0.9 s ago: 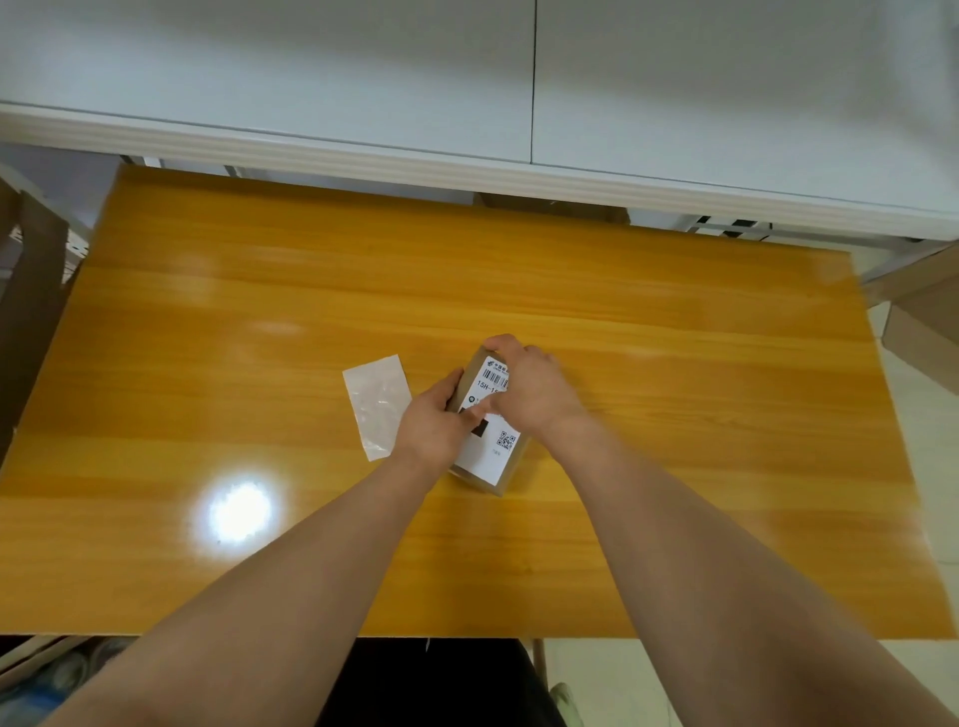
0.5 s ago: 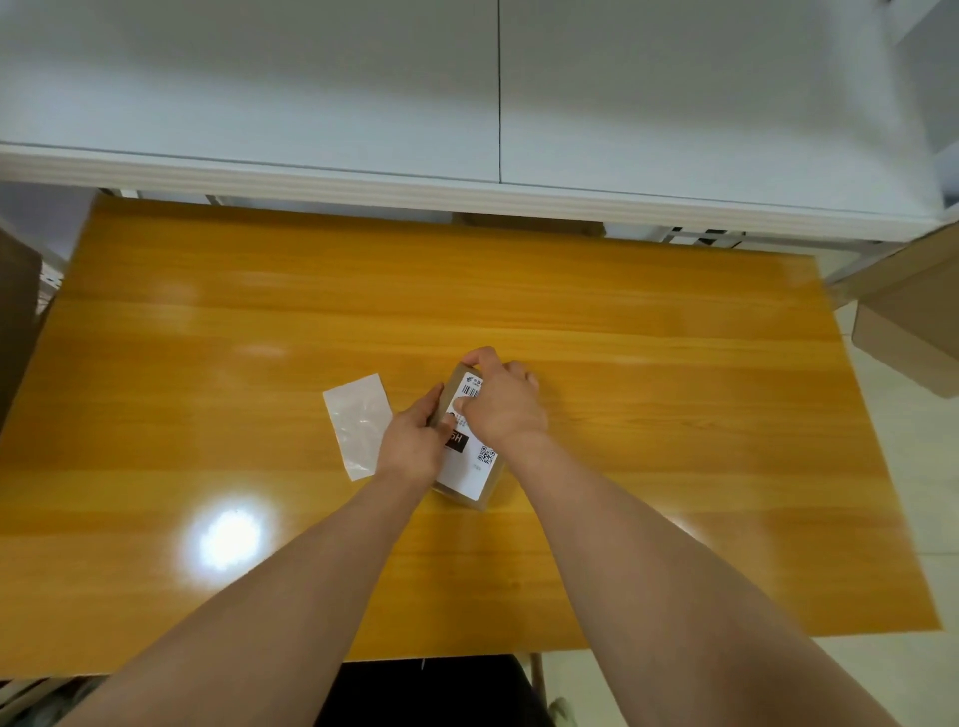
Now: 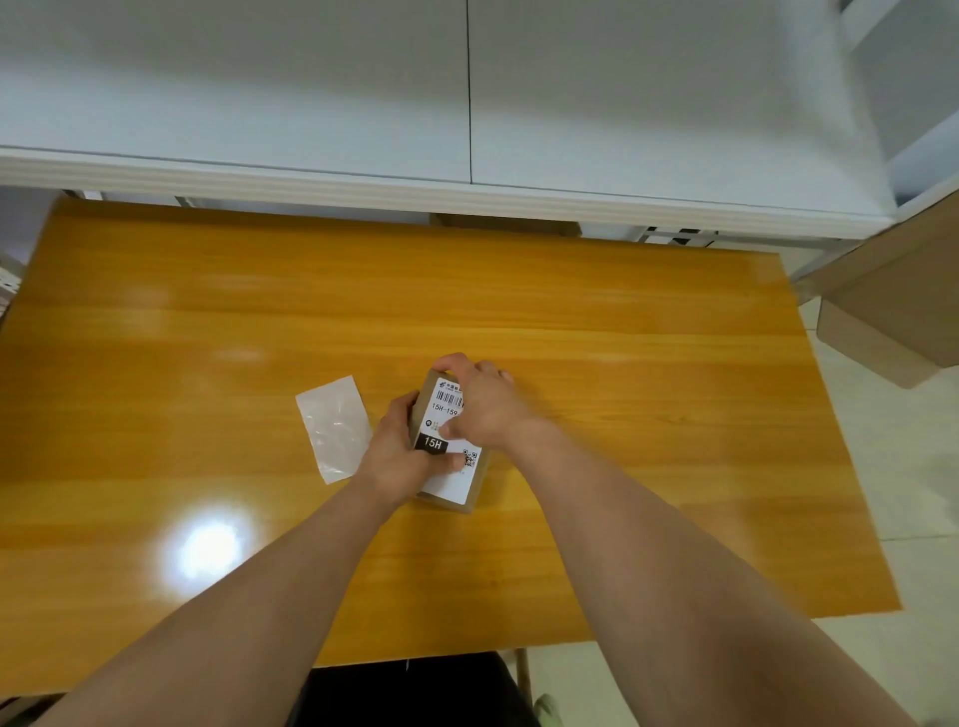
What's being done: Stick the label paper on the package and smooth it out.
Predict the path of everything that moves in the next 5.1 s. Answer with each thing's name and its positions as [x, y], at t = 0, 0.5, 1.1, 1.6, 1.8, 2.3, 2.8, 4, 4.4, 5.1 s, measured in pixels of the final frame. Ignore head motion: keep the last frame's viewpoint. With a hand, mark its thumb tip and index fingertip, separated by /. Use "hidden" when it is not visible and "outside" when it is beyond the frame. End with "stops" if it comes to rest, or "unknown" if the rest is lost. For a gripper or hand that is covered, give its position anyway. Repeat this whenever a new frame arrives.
small cardboard box with shipping label: [450, 439] [448, 440] [431, 402] [432, 402] [433, 402] [433, 400] [434, 403] [433, 401] [430, 408] [433, 412]
left hand: [470, 464]/[428, 399] [432, 425]/[418, 389] [415, 400]/[401, 368] [417, 417]/[402, 374] [410, 434]/[407, 375] [444, 415]/[413, 373] [426, 460]/[379, 380] [448, 459]/[376, 373] [454, 431]/[388, 334] [445, 418]/[390, 345]
right hand: [443, 430]/[440, 364] [432, 412]/[436, 364] [439, 401]/[467, 356] [440, 399]/[463, 355] [438, 402]/[462, 359] [443, 403]/[462, 360] [448, 440]/[463, 359] [451, 455]/[480, 360] [434, 422]/[461, 381] [433, 411]/[463, 391]

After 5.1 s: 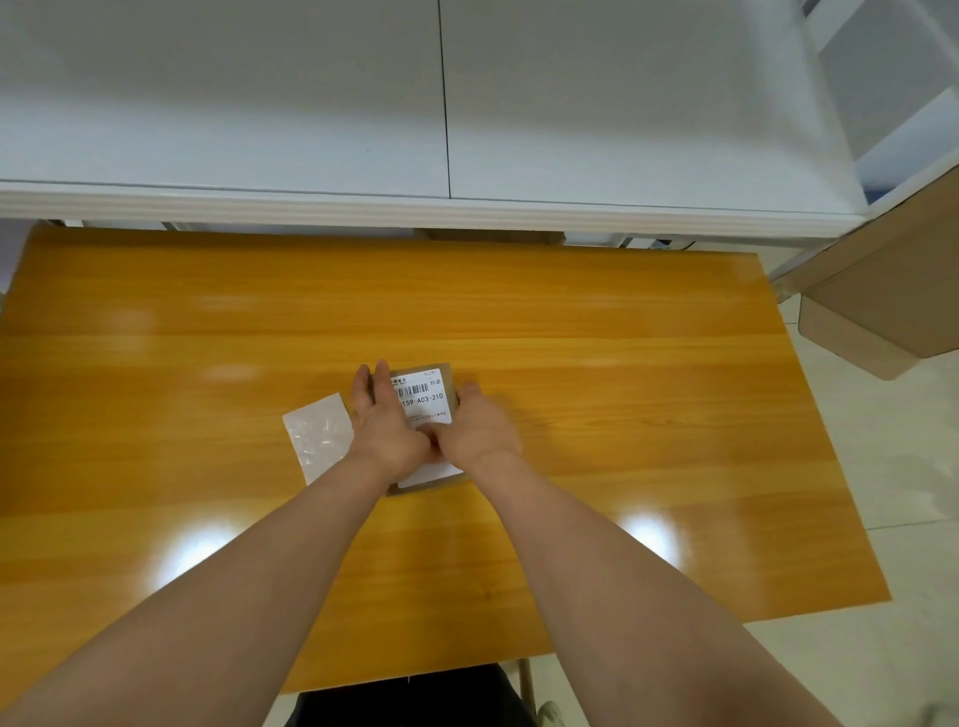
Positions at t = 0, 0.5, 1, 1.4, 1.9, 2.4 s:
left hand: [432, 432]/[375, 362] [418, 409]/[378, 362] [391, 395]/[390, 366] [399, 377]/[401, 378] [383, 377]/[404, 368] [393, 323]/[404, 312]
right hand: [420, 426]/[450, 405] [423, 399]/[458, 401] [431, 383]/[466, 390] [433, 370]/[468, 390] [463, 376]/[468, 391] [461, 306]/[470, 363]

